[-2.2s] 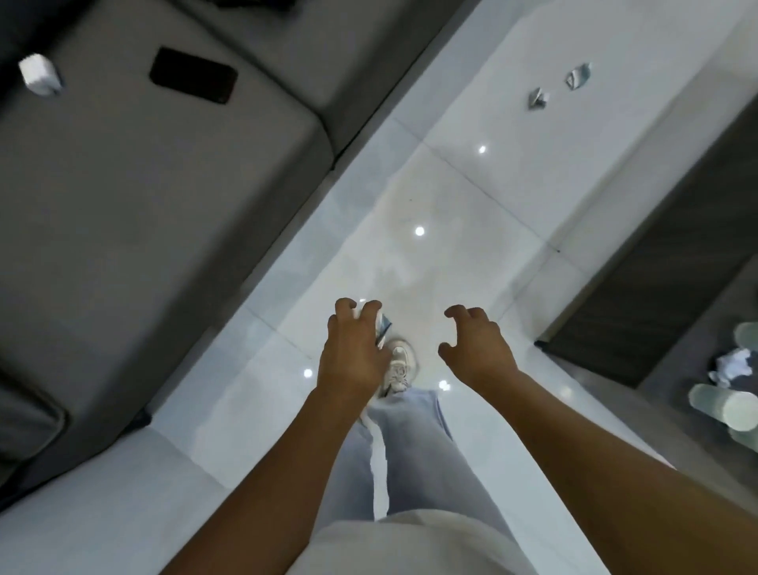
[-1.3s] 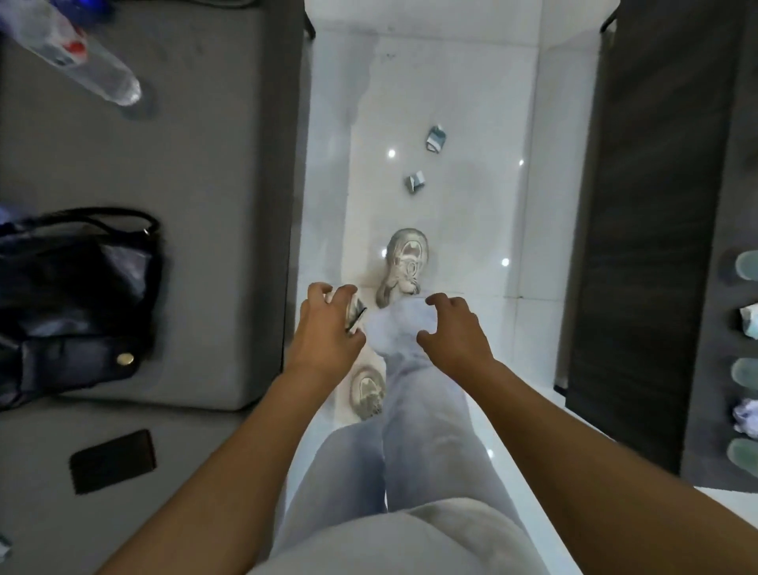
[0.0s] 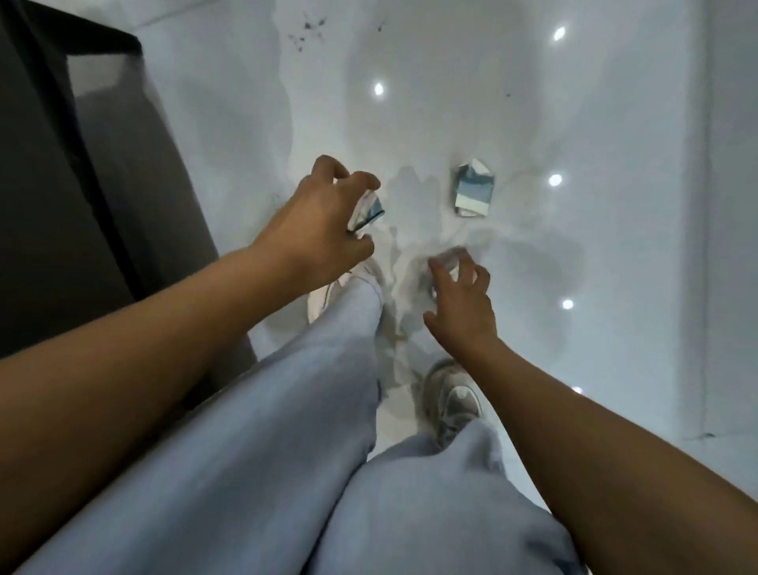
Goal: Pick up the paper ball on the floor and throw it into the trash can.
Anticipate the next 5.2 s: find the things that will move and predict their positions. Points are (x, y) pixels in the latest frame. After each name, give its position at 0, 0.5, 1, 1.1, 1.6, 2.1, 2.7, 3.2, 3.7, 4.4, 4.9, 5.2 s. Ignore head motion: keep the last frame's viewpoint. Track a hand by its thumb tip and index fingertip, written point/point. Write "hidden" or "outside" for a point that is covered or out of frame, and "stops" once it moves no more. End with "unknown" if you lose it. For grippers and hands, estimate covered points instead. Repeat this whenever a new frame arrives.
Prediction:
crumpled blue-white paper ball: (365, 211) (358, 180) hidden hidden hidden hidden hidden hidden hidden hidden hidden hidden
crumpled blue-white paper ball: (448, 266) (472, 279) hidden hidden hidden hidden hidden hidden hidden hidden hidden hidden
left hand: (366, 232)/(372, 176) (360, 208)/(366, 137) unknown
right hand: (434, 311)/(432, 260) (473, 290)/(460, 263) unknown

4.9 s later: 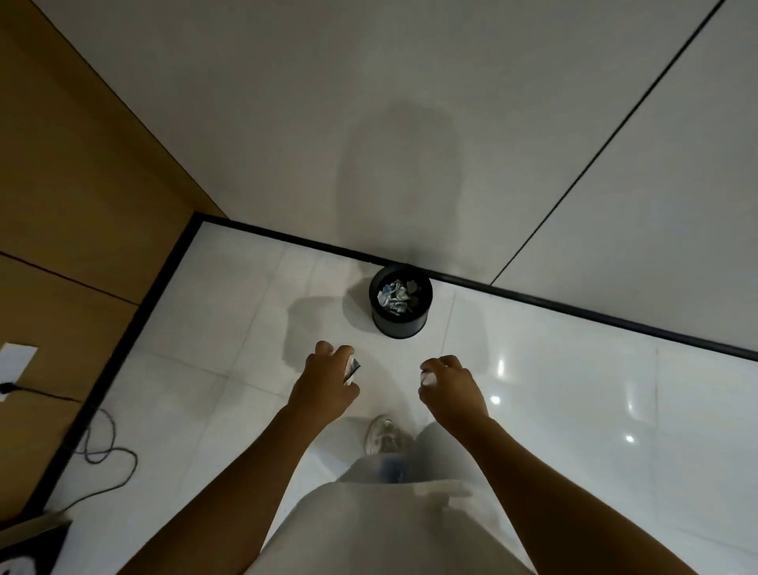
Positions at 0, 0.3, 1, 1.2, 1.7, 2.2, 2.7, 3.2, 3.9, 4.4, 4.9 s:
crumpled blue-white paper ball: (349, 368) (348, 321) (396, 263) hidden hidden hidden hidden hidden hidden hidden hidden
crumpled blue-white paper ball: (428, 378) (414, 301) hidden hidden hidden hidden hidden hidden hidden hidden hidden
left hand: (355, 382)/(349, 349) (354, 330)/(346, 305) (401, 272)/(394, 256) (420, 257)/(407, 239) (425, 268)/(428, 254) (444, 396)/(461, 388) outside outside outside unknown
right hand: (427, 384)/(420, 366) (413, 307)/(408, 294) (433, 282)/(438, 268) (444, 279)/(449, 267) (444, 285)/(459, 271) (439, 459)/(472, 457) outside outside outside unknown

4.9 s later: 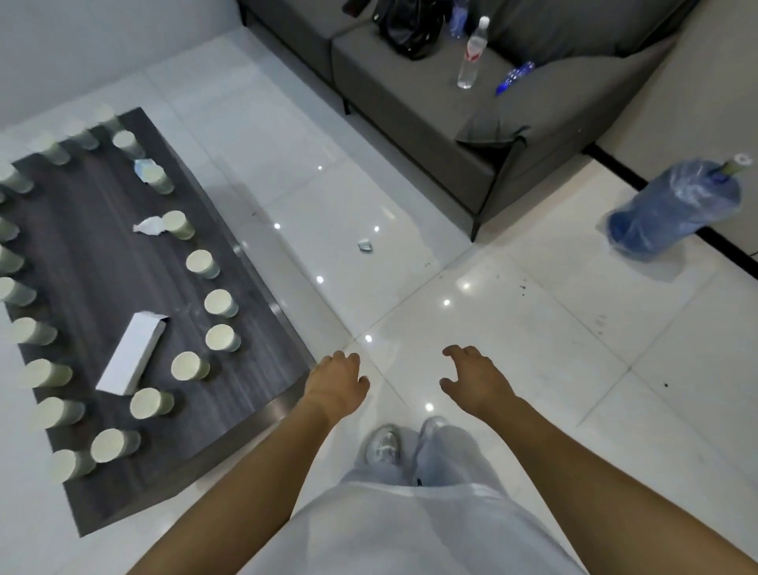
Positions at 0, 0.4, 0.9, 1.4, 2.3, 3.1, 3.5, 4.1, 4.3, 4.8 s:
crumpled blue-white paper ball: (365, 245) (365, 245) (365, 245) (365, 245) (361, 245) (354, 222) (384, 252) (393, 361) (383, 414) (317, 469)
left hand: (364, 372)/(353, 361) (385, 268)/(372, 268) (349, 208)/(339, 215) (327, 195)/(321, 201) (340, 258)/(337, 261) (348, 243)/(344, 249) (377, 274)/(371, 282) (386, 399)/(376, 403) (374, 460)/(362, 463) (298, 519)/(289, 518)
right hand: (443, 377)/(446, 348) (446, 256)/(442, 239) (393, 184)/(388, 178) (362, 184)/(359, 180) (368, 250)/(356, 246) (359, 224)/(346, 222) (389, 253)/(373, 252) (401, 362)/(382, 359) (391, 418)/(371, 410) (323, 476)/(303, 463)

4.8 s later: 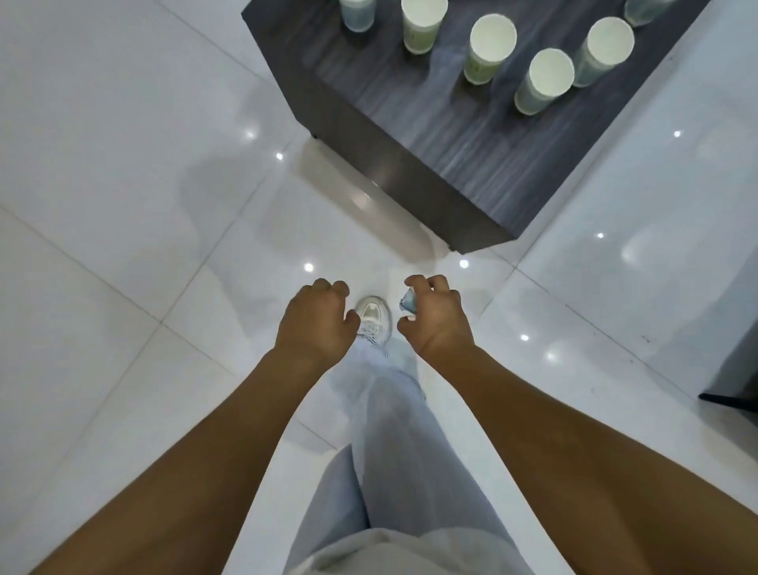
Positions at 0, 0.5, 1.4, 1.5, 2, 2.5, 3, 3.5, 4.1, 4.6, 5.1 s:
crumpled blue-white paper ball: (409, 301) (382, 259) (417, 286) (420, 286) (427, 292) (434, 295) (428, 289) (400, 292) (180, 284) outside outside
crumpled white and teal paper ball: hidden hidden (436, 235) (436, 235) (436, 235) (433, 242) (431, 248) (375, 263) (48, 277) outside outside
left hand: (352, 302)/(344, 285) (326, 234)/(326, 223) (402, 261)/(404, 250) (406, 260)/(410, 248) (426, 251)/(432, 233) (443, 238)/(442, 231) (428, 252)/(435, 236) (368, 267)/(377, 258) (72, 290)/(93, 257) outside outside
right hand: (402, 312)/(408, 276) (371, 264)/(387, 235) (411, 290)/(421, 271) (414, 289)/(422, 271) (420, 294)/(428, 277) (425, 297)/(435, 280) (420, 291)/(431, 274) (392, 297)/(401, 277) (159, 303)/(164, 258) outside outside

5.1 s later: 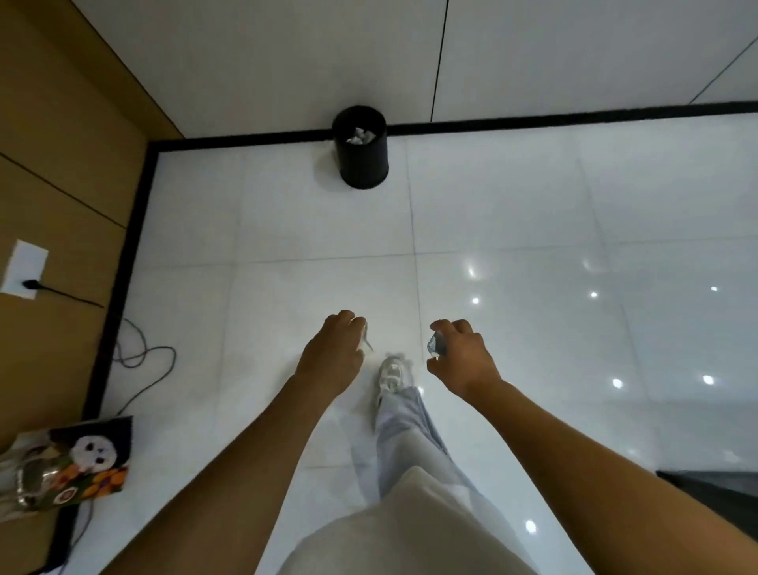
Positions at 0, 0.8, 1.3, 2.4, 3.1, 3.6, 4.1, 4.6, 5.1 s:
crumpled blue-white paper ball: (436, 344) (377, 96) (388, 55) hidden hidden hidden hidden hidden hidden
crumpled white and teal paper ball: (364, 336) (321, 69) (344, 14) hidden hidden hidden hidden hidden hidden
left hand: (357, 344)/(361, 332) (322, 92)/(323, 85) (346, 36)/(342, 30) (350, 41)/(351, 42) (542, 47)/(546, 56) (708, 169)/(712, 178) outside outside outside
right hand: (433, 357)/(432, 323) (373, 101)/(377, 87) (381, 58)/(386, 50) (372, 57)/(382, 53) (544, 90)/(569, 94) (674, 230)/(705, 251) outside outside outside

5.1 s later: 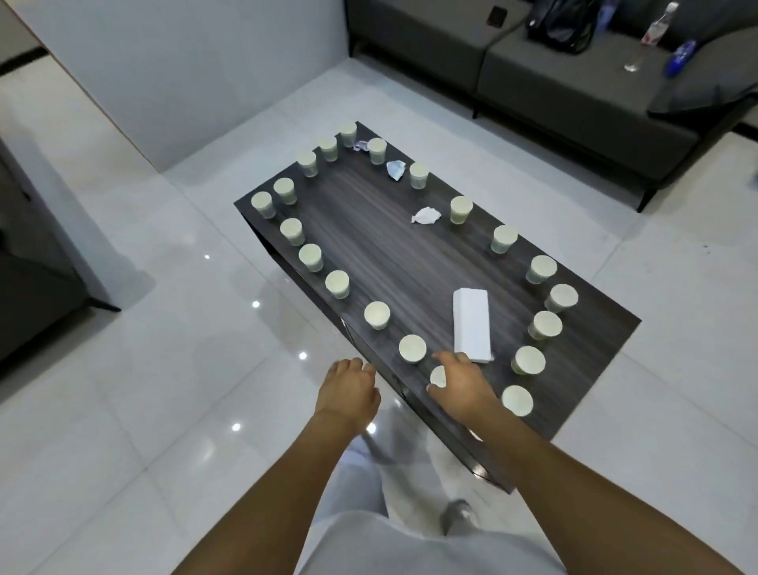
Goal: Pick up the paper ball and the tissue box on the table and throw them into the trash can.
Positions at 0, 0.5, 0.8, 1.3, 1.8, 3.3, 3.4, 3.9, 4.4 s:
crumpled white paper: (426, 216) (426, 216) (426, 216) (426, 216) (424, 213) (339, 171) (337, 171) (329, 181) (328, 192)
crumpled light-blue patterned paper: (396, 170) (396, 170) (396, 170) (396, 170) (396, 170) (396, 170) (396, 170) (387, 178) (349, 201)
left hand: (375, 381)/(371, 365) (297, 248)/(299, 241) (310, 205)/(310, 205) (342, 178)/(342, 179) (359, 197)/(363, 195) (338, 172)/(345, 168) (337, 171)/(344, 167) (328, 181)/(336, 177) (321, 190)/(334, 190)
right hand: (431, 384)/(436, 356) (354, 266)/(366, 251) (362, 228)/(377, 219) (394, 197)/(409, 195) (413, 215)/(426, 208) (377, 163)/(387, 153) (383, 160)/(392, 147) (383, 181)/(389, 171) (343, 204)/(354, 193)

